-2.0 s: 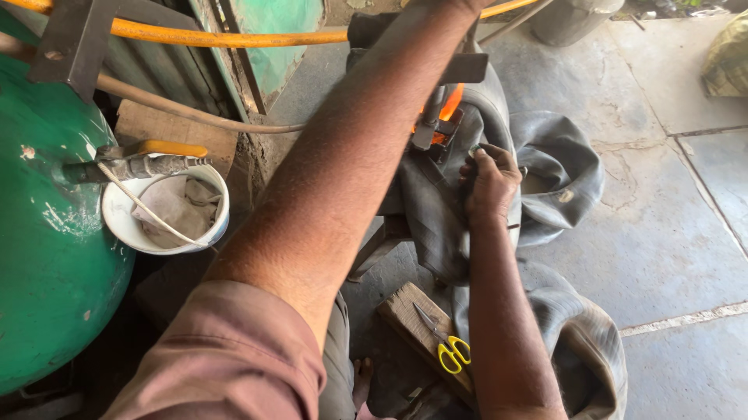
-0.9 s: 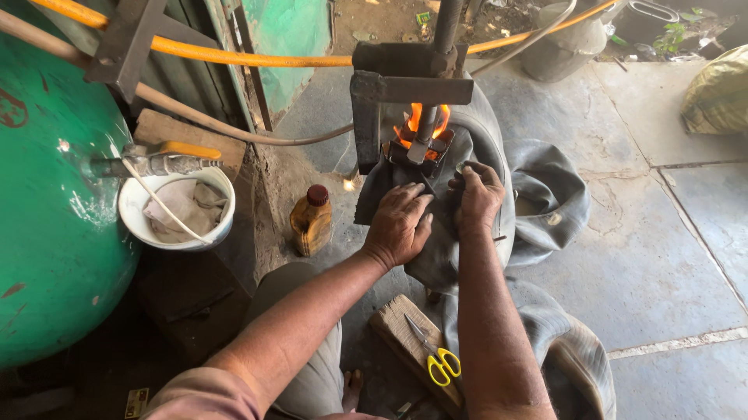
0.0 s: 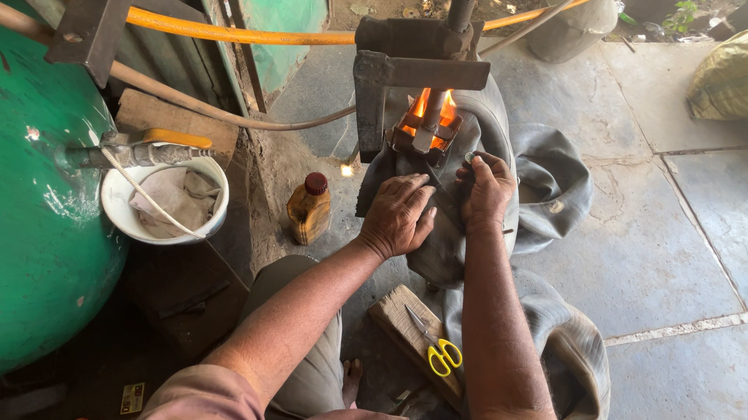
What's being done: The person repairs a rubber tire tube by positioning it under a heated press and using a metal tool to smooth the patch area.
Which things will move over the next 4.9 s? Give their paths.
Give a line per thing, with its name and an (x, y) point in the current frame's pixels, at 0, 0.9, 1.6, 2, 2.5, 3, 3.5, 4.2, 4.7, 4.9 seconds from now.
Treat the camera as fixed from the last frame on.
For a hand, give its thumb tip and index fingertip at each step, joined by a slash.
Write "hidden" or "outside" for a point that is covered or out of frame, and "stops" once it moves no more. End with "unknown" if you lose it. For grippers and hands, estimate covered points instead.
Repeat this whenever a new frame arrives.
grey rubber inner tube: (446, 228) (445, 230) (445, 229) (445, 230) (444, 230) (444, 230) (443, 230) (419, 256) (448, 237) (448, 237)
small green lighter: (471, 159) (470, 158) (470, 158) (470, 158) (471, 157) (470, 158) (473, 161) (456, 215) (443, 237) (437, 244)
left hand: (432, 210)/(430, 187) (431, 209)/(429, 186) (431, 209)/(429, 186) (431, 208)/(429, 186) (430, 208)/(429, 186) (431, 209)/(429, 187) (430, 208)/(428, 186) (428, 200)/(422, 188) (433, 233)/(431, 223) (431, 231)/(428, 223)
right hand: (478, 157)/(477, 155) (477, 157)/(476, 156) (477, 158)/(477, 156) (477, 157)/(476, 156) (477, 157)/(477, 156) (476, 158)/(476, 155) (481, 155)/(477, 158) (472, 225)/(463, 202) (438, 249)/(439, 220) (447, 246)/(438, 228)

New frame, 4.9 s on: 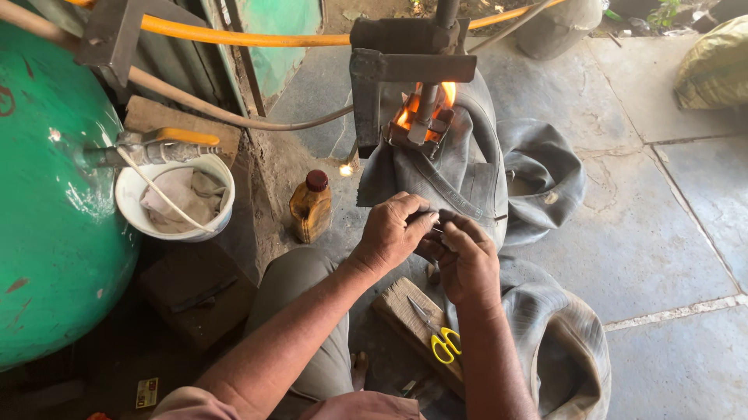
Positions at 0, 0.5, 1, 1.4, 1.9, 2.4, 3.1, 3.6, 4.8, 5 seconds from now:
grey rubber inner tube: (458, 187) (458, 187) (453, 211) (445, 206) (453, 213) (455, 207) (438, 197) (453, 201) (478, 232) (475, 234)
small green lighter: (439, 228) (453, 212) (476, 155) (465, 150) (502, 175) (455, 131) (437, 128) hidden hidden hidden
metal screw press with burner: (418, 66) (418, 66) (418, 66) (418, 66) (418, 66) (418, 66) (418, 66) (418, 66) (422, 67) (439, 81)
left hand: (434, 214)/(430, 207) (408, 194)/(389, 176) (419, 188)/(385, 169) (418, 189)/(387, 167) (419, 186)/(369, 166) (417, 186)/(371, 167) (416, 186)/(368, 166) (415, 186)/(368, 165) (423, 194)/(374, 172) (432, 208)/(384, 183)
right hand: (449, 229)/(440, 213) (458, 215)/(458, 209) (479, 158)/(481, 154) (470, 151)/(472, 150) (499, 175)/(500, 174) (460, 133)/(463, 133) (444, 129)/(446, 124) (534, 173)/(532, 163) (492, 206)/(488, 199) (502, 219)/(496, 210)

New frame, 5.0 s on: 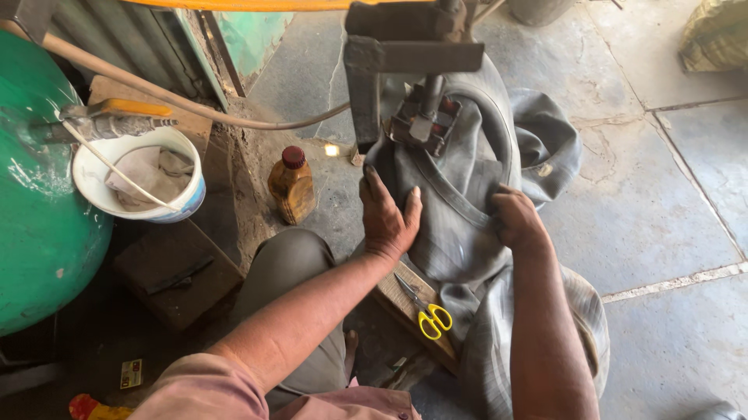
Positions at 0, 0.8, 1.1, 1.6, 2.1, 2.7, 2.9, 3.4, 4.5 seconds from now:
grey rubber inner tube: (453, 222) (450, 225) (448, 226) (442, 212) (440, 215) (442, 218) stops
small green lighter: hidden hidden (460, 164) (467, 169) (474, 168) (479, 167) (478, 166) (480, 164) (477, 171)
right hand: (491, 202)/(485, 192) (474, 144)/(466, 158) (472, 164)/(465, 151) (475, 168)/(478, 163) (477, 166)/(483, 159) (487, 165)/(488, 165) (486, 165)/(489, 165) (485, 165)/(487, 163) (482, 173)/(481, 162)

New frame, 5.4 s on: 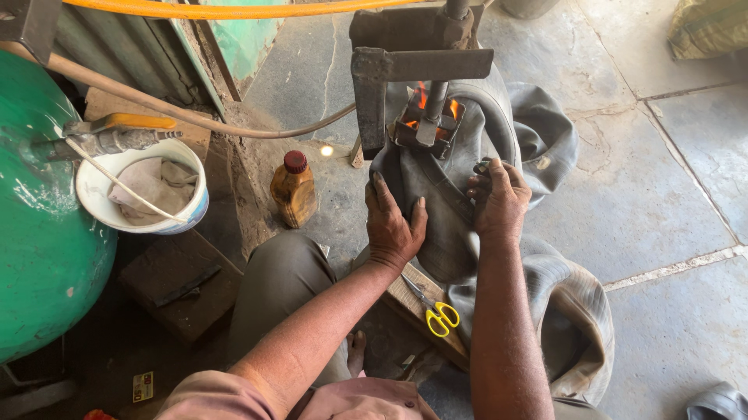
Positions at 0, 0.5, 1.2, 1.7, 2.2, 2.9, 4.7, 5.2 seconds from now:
grey rubber inner tube: (450, 222) (449, 220) (448, 220) (450, 219) (447, 217) stops
yellow air hose: (240, 12) (240, 12) (240, 12) (240, 12) (240, 12) (212, 27) hidden hidden
left hand: (422, 203)/(374, 176) (421, 203)/(373, 176) (421, 203)/(373, 176) (422, 204)/(373, 176) (425, 206)/(375, 176) (212, 25)/(199, 23) unknown

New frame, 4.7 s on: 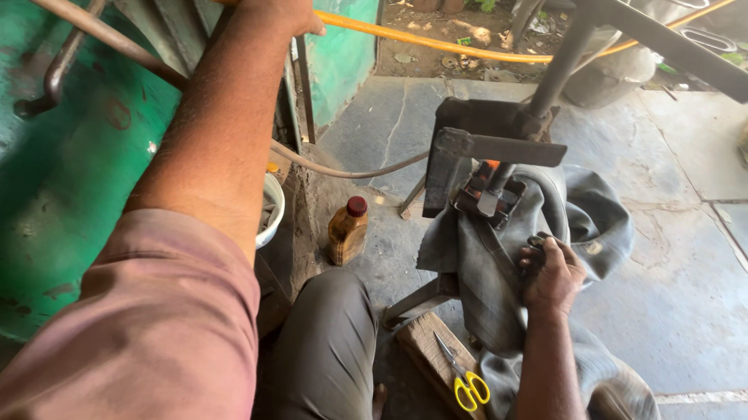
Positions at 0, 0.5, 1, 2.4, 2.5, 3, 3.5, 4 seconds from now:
grey rubber inner tube: (491, 274) (490, 280) (489, 282) (510, 275) stops

